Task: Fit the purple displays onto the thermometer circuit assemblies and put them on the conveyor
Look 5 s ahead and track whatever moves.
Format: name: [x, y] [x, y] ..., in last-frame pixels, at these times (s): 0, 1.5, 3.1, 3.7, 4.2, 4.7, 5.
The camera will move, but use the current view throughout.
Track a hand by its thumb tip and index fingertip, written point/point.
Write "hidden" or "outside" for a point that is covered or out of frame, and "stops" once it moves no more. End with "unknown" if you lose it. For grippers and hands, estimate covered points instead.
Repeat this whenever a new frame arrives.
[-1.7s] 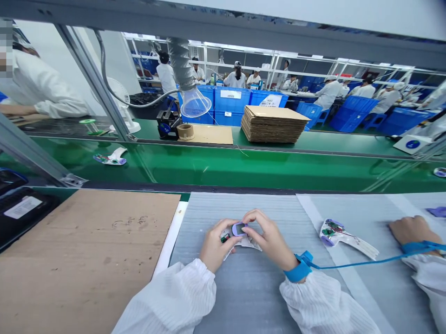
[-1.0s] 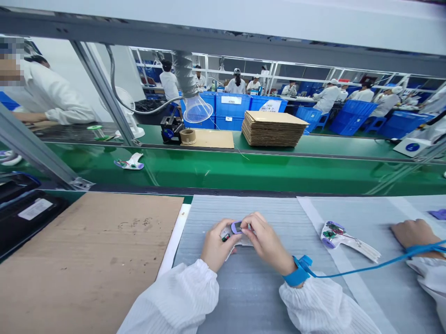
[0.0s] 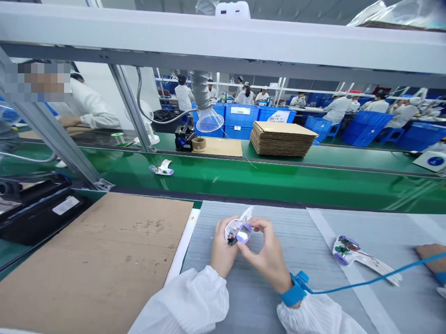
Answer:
white thermometer assembly with purple display: [238, 230] [247, 248] [358, 227] [371, 238] stops
white thermometer assembly with purple display: [163, 169] [163, 169] [218, 175] [246, 243] [243, 243] [240, 239] [240, 238]
left hand: [246, 239]/[238, 220] [254, 255]/[249, 249] [215, 169]/[212, 170] [238, 230]/[236, 219] [241, 236]/[241, 226] stops
right hand: [243, 242]/[250, 227] [253, 253]/[249, 243] [346, 225]/[343, 212] [236, 223]/[243, 230] [245, 236]/[242, 227] [246, 237]/[240, 226] [247, 237]/[242, 233]

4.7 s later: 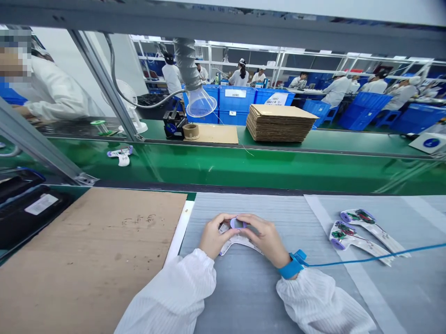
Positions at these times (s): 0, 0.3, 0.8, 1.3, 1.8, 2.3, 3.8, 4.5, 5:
white thermometer assembly with purple display: [236, 236] [235, 235] [239, 239] [233, 238] [233, 225] [233, 227] [230, 229] [289, 234] [301, 238]
white thermometer assembly with purple display: [121, 155] [121, 155] [121, 155] [121, 155] [121, 155] [121, 155] [121, 155] [195, 155] [210, 163]
left hand: [240, 230]/[237, 219] [239, 229]/[237, 219] [240, 233]/[239, 222] [236, 228]/[235, 219] [227, 227]/[231, 218] [240, 225]/[235, 207] [240, 231]/[239, 219] [209, 167]/[209, 164] [207, 159]/[206, 160]
right hand: [242, 229]/[235, 219] [243, 229]/[238, 225] [242, 220]/[242, 223] [243, 226]/[241, 230] [233, 226]/[242, 214] [235, 227]/[244, 212] [231, 235]/[236, 216] [295, 235]/[293, 228] unknown

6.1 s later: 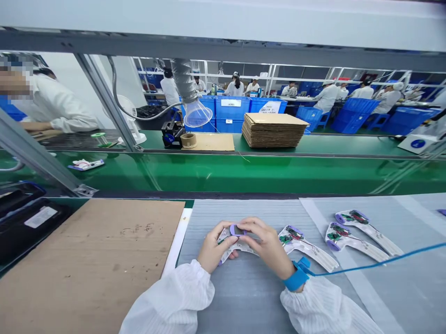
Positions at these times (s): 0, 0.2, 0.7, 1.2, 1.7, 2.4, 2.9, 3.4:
white thermometer assembly with purple display: [236, 241] [236, 239] [239, 238] [240, 239] [232, 237] [232, 232] [223, 236] [223, 237]
left hand: [237, 236]/[236, 228] [237, 236]/[236, 229] [239, 238]/[238, 229] [241, 241]/[242, 230] [238, 235]/[236, 227] [238, 235]/[230, 218] [239, 240]/[230, 221] [235, 237]/[230, 223]
right hand: [243, 235]/[236, 228] [243, 235]/[236, 227] [247, 229]/[246, 227] [248, 228]/[246, 230] [244, 232]/[241, 235] [236, 234]/[245, 220] [234, 242]/[239, 226] [231, 243]/[238, 219]

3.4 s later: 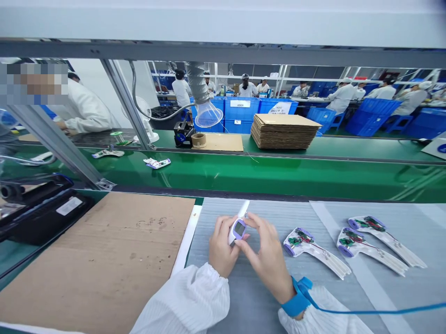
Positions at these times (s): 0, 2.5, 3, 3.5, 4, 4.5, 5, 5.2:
white thermometer assembly with purple display: [157, 163] [261, 228] [271, 231] [263, 217] [253, 219] [249, 221] [262, 226] [260, 226]
left hand: [244, 234]/[239, 220] [252, 229]/[244, 235] unknown
right hand: [240, 239]/[248, 216] [243, 247]/[250, 235] [250, 224]/[250, 221] [254, 226]/[249, 212] [257, 233]/[248, 224] [256, 234]/[248, 226] [260, 227]/[259, 230] [260, 228]/[258, 232]

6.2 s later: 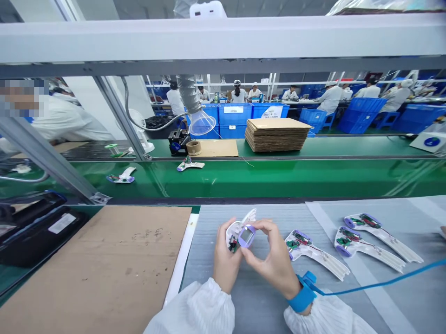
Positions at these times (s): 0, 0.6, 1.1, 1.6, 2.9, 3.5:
white thermometer assembly with purple display: [240, 233] [241, 237] [240, 243] [248, 249] [245, 252] [250, 247]
left hand: [246, 242]/[236, 223] [251, 245]/[241, 228] [248, 248]/[247, 237] [255, 259]/[253, 248] [256, 261]/[249, 251] [257, 256]/[248, 247]
right hand: [248, 246]/[253, 229] [245, 249]/[248, 232] [250, 258]/[246, 229] [257, 253]/[251, 244] [257, 258]/[242, 247] [256, 253]/[249, 236]

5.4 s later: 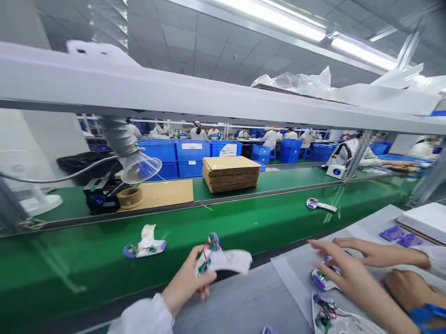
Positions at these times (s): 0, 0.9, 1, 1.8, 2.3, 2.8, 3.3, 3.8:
white thermometer assembly with purple display: [220, 259] outside outside outside outside outside outside outside
left hand: [218, 270]/[210, 249] outside outside outside outside outside outside outside
right hand: [316, 259]/[312, 246] outside outside outside outside outside outside outside

